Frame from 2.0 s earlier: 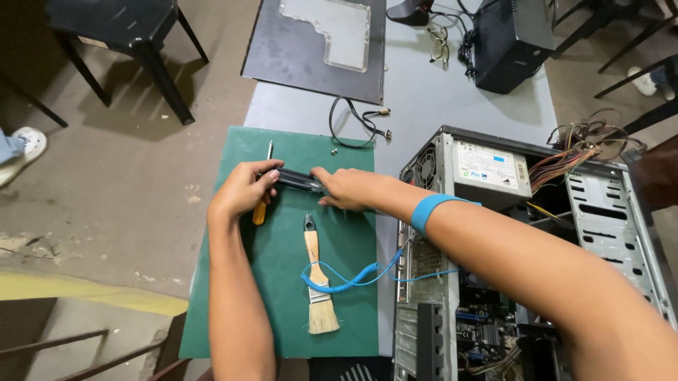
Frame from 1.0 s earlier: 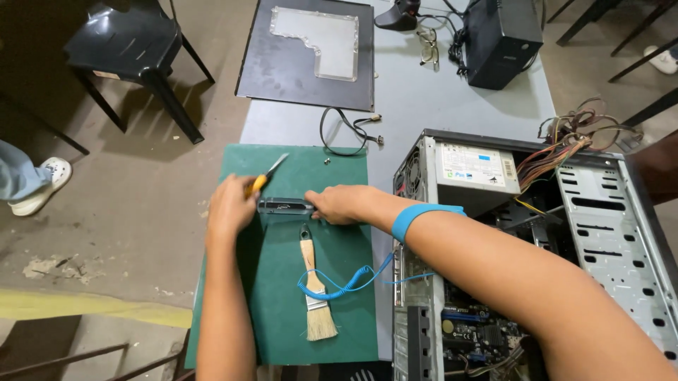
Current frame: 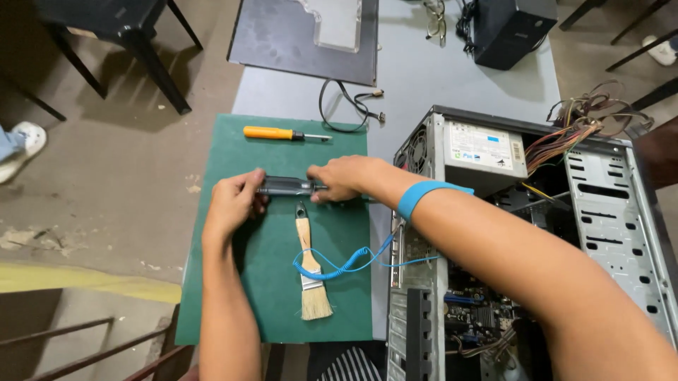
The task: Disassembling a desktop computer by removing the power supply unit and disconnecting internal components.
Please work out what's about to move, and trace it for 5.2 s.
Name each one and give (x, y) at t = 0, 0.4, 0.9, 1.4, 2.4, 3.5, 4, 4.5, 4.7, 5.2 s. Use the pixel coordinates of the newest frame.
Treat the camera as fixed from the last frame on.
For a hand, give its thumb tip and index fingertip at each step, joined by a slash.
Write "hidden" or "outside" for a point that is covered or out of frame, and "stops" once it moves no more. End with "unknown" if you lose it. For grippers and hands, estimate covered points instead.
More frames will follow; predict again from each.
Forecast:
black-handled long screwdriver: (299, 187) (301, 182) (313, 182) (315, 185) (315, 177) stops
left hand: (261, 173)/(268, 184) (255, 169)/(248, 147) (264, 164)/(262, 160) (260, 156)/(262, 178) (267, 163)/(252, 139) (270, 166)/(252, 135) (281, 157)/(255, 136) (271, 159)/(260, 142) (277, 157)/(249, 137) (277, 158)/(265, 140)
right hand: (312, 199)/(311, 179) (320, 191)/(311, 173) (336, 159)/(333, 147) (413, 147)/(413, 136) (412, 148)/(411, 142) (413, 151)/(410, 149) stops

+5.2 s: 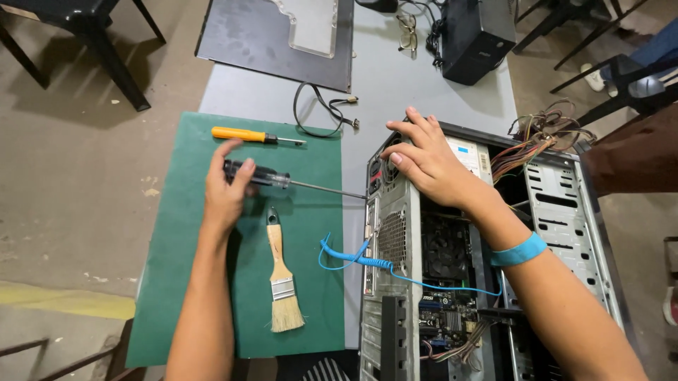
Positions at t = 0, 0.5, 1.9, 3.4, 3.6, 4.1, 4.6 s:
left hand: (252, 161)/(239, 141) (247, 174)/(228, 138) (353, 173)/(343, 154) (311, 130)/(309, 128) (320, 125)/(316, 121) (442, 136)/(408, 117) (434, 153)/(396, 111)
right hand: (393, 158)/(385, 158) (393, 157)/(387, 160) (391, 159)/(392, 157) (391, 153)/(391, 149) (389, 153)/(386, 148) (599, 139)/(586, 154) (506, 165)/(503, 172)

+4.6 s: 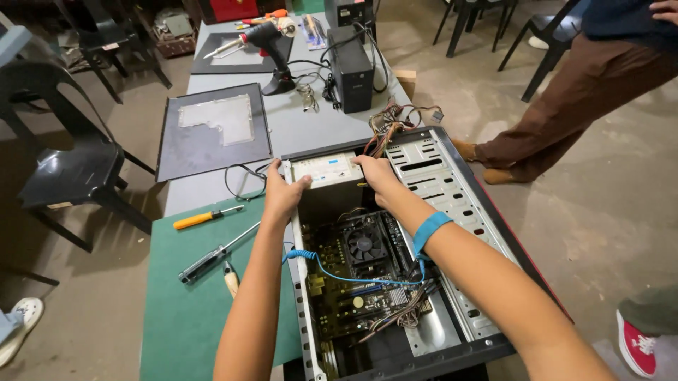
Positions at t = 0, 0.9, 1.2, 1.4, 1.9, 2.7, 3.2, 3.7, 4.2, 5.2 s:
grey power supply unit with cable bundle: (328, 180) (332, 181) (334, 179) (333, 178) (337, 184) (347, 174) (308, 122) (386, 155) (396, 157) (322, 115)
left hand: (308, 176)/(275, 160) (320, 187)/(308, 158) (335, 205)/(321, 172) (331, 211)/(316, 156) (325, 212)/(332, 173) (333, 201)/(319, 147) (297, 176)/(254, 96) (402, 205)/(401, 190) (361, 271)/(272, 204) (310, 186)/(242, 84)
right hand: (354, 161)/(375, 165) (355, 177)/(372, 167) (372, 164)/(374, 164) (379, 163)/(382, 160) (363, 179)/(379, 167) (375, 160)/(380, 147) (363, 187)/(396, 94) (477, 100)/(437, 110) (507, 92)/(472, 99) (444, 8)/(414, 22)

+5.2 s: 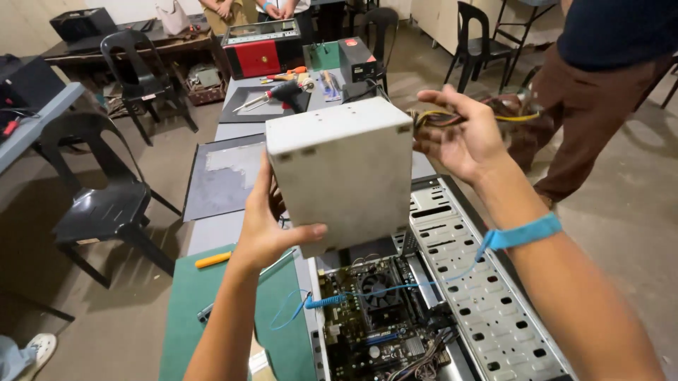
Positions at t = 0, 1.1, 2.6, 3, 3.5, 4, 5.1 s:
yellow-handled screwdriver: (225, 256) (225, 256) (225, 256) (232, 257) (217, 270) (216, 265) (216, 265)
grey power supply unit with cable bundle: (341, 175) (343, 151) (343, 165) stops
left hand: (329, 235)/(272, 146) (332, 173)/(304, 131) (246, 255)/(245, 246) (239, 259)/(239, 253) (260, 256)/(253, 250) (271, 250)/(263, 253) (262, 253)/(263, 252)
right hand: (445, 84)/(420, 93) (393, 117)/(395, 128) (374, 206)/(388, 192) (391, 207)/(395, 193) stops

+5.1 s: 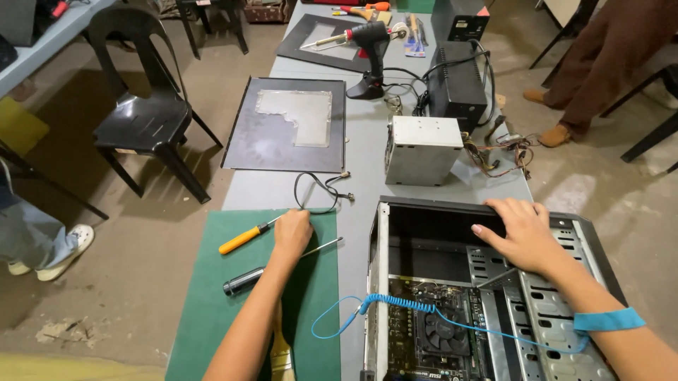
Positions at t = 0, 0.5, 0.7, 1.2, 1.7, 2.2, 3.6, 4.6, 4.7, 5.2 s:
grey power supply unit with cable bundle: (423, 149) (423, 149) (423, 149) (423, 149) (423, 149) (423, 149) (423, 145) (427, 134) stops
left hand: (303, 224)/(303, 223) (307, 230)/(304, 227) (340, 191)/(336, 187) (375, 175)/(376, 169) (349, 160)/(333, 147) (347, 160)/(342, 150) (414, 165)/(396, 110) (368, 188)/(366, 183) (381, 186)/(370, 178) (378, 163)/(384, 162)

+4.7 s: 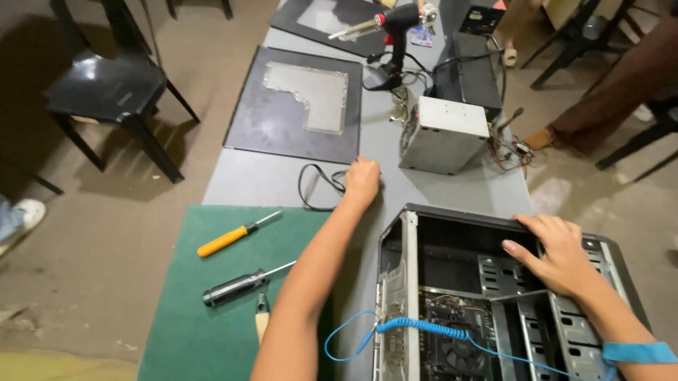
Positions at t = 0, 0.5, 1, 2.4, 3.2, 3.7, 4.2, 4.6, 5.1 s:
black-handled long screwdriver: (262, 277) (262, 277) (262, 277) (262, 277) (262, 277) (261, 276) (455, 327) outside outside
small metal screws: (378, 172) (385, 168) (393, 163) stops
left hand: (382, 183)/(371, 173) (380, 159)/(386, 158) (281, 228)/(276, 221) (337, 222)/(336, 208) (361, 358)/(366, 350) (238, 292)/(223, 276) unknown
right hand: (509, 246)/(514, 221) (499, 244)/(505, 221) (492, 237)/(501, 213) (545, 287)/(559, 260) outside outside outside outside outside

